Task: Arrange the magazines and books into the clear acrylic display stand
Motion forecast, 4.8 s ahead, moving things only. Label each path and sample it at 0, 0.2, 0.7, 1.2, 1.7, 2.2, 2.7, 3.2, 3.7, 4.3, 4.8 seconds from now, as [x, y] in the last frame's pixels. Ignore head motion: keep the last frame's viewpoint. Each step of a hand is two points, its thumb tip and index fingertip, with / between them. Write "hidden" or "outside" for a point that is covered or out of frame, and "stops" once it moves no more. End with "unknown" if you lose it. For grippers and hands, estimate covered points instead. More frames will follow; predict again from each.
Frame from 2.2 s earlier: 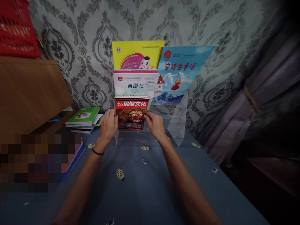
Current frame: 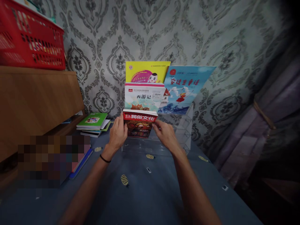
black and orange animal book with lion cover: [51, 158] [51, 158] [51, 158] [53, 163] [57, 170] [98, 186] [108, 191] [106, 190] [104, 190] [96, 189] [96, 192]
left hand: [124, 123]/[124, 112] [125, 124]/[124, 112] [97, 139]/[97, 132] [75, 156]/[68, 151] [71, 170]/[76, 160] [98, 199]/[110, 183] [113, 195]/[115, 178] [106, 188]/[105, 174] [86, 172]/[94, 164] [82, 179]/[93, 167] [76, 189]/[89, 174]
right hand: [153, 124]/[150, 125] [153, 125]/[150, 124] [150, 130]/[151, 133] [129, 151]/[129, 152] [114, 178]/[110, 178] [124, 165]/[119, 162] [117, 179]/[112, 171] [114, 179]/[112, 171] [98, 190]/[92, 185] [89, 189]/[82, 187] [88, 195]/[81, 193]

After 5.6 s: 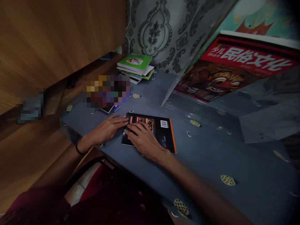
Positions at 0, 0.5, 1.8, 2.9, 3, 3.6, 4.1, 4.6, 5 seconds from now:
black and orange animal book with lion cover: [149, 132] [149, 132] [151, 132] [152, 133] [152, 133] [153, 133] [155, 133] stops
left hand: [115, 127]/[130, 125] [115, 134]/[128, 132] [121, 151]/[134, 145] [144, 153]/[154, 149] [146, 154]/[155, 150] [157, 155]/[168, 150] [166, 142]/[176, 141] [166, 123]/[174, 121] [170, 137]/[176, 133]
right hand: [128, 136]/[123, 133] [127, 145]/[122, 139] [138, 156]/[132, 147] [158, 162]/[151, 153] [160, 162]/[152, 154] [176, 163]/[166, 154] [180, 162]/[171, 155] stops

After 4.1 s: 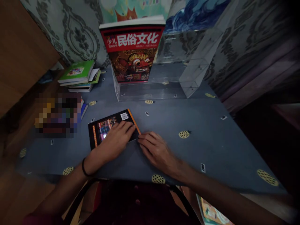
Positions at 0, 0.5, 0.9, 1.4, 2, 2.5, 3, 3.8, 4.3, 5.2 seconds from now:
left hand: [126, 133]/[136, 127] [123, 117]/[130, 111] [130, 127]/[135, 120] [133, 143]/[143, 136] [113, 123]/[109, 117] [99, 127]/[98, 117] [100, 129]/[96, 113] [124, 124]/[128, 113] [125, 130]/[132, 122] [128, 168]/[138, 155]
right hand: [141, 144]/[134, 143] [141, 143]/[133, 142] [141, 142]/[135, 141] [146, 136]/[140, 136] [139, 135]/[133, 130] [112, 119]/[104, 116] [102, 130]/[103, 118] [129, 105]/[124, 102] [127, 108]/[122, 105] [126, 110]/[122, 109]

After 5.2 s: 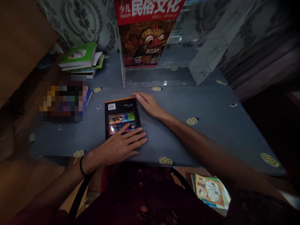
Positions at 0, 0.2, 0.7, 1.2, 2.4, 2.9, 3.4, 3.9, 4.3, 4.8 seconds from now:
black and orange animal book with lion cover: [123, 122] [124, 122] [123, 121] [123, 109] [122, 122] stops
left hand: [137, 151]/[147, 140] [122, 125]/[120, 112] [110, 112]/[105, 104] [102, 116]/[112, 111] [103, 130]/[105, 119] [103, 129]/[105, 120] [121, 110]/[121, 100] [134, 123]/[139, 114] [141, 135]/[148, 124] [137, 146]/[151, 131]
right hand: [136, 95]/[129, 95] [132, 103]/[130, 98] [130, 109]/[129, 101] [153, 85]/[142, 86] [93, 126]/[92, 115] [111, 107]/[109, 100] [118, 87]/[113, 88] [116, 89]/[113, 92] [116, 89]/[114, 94] [115, 89]/[115, 95]

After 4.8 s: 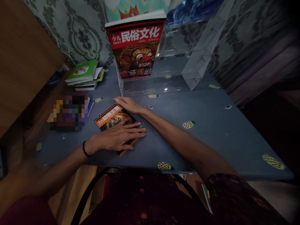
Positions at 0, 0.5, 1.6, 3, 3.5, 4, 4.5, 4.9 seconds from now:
black and orange animal book with lion cover: [120, 128] [119, 128] [118, 129] [121, 89] [138, 30] [140, 31] [142, 33] [144, 35]
left hand: [135, 151]/[147, 136] [125, 155]/[134, 133] [111, 138]/[99, 122] [103, 90]/[106, 92] [112, 40]/[111, 38] [115, 39]/[115, 45] [117, 41]/[117, 44] [118, 43]/[121, 44]
right hand: [113, 99]/[113, 104] [116, 94]/[113, 100] [137, 128]/[131, 122] [144, 89]/[137, 90] [158, 33]/[152, 27] [157, 39]/[154, 40] [157, 39]/[153, 39] [156, 42]/[154, 42]

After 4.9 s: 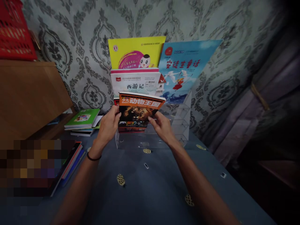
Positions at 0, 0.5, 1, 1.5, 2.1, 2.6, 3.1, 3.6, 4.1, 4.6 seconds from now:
black and orange animal book with lion cover: [139, 111] [135, 118] stops
left hand: [120, 113]/[122, 113] [118, 118]/[122, 119] [119, 117]/[120, 114] [118, 118]/[120, 116] [117, 117]/[119, 116] [117, 117]/[119, 113] [116, 117]/[119, 111] [116, 117]/[117, 111] [116, 117]/[118, 108] [116, 118]/[118, 110]
right hand: [148, 116]/[146, 114] [146, 119]/[146, 115] [147, 119]/[148, 121] [147, 121]/[147, 122] stops

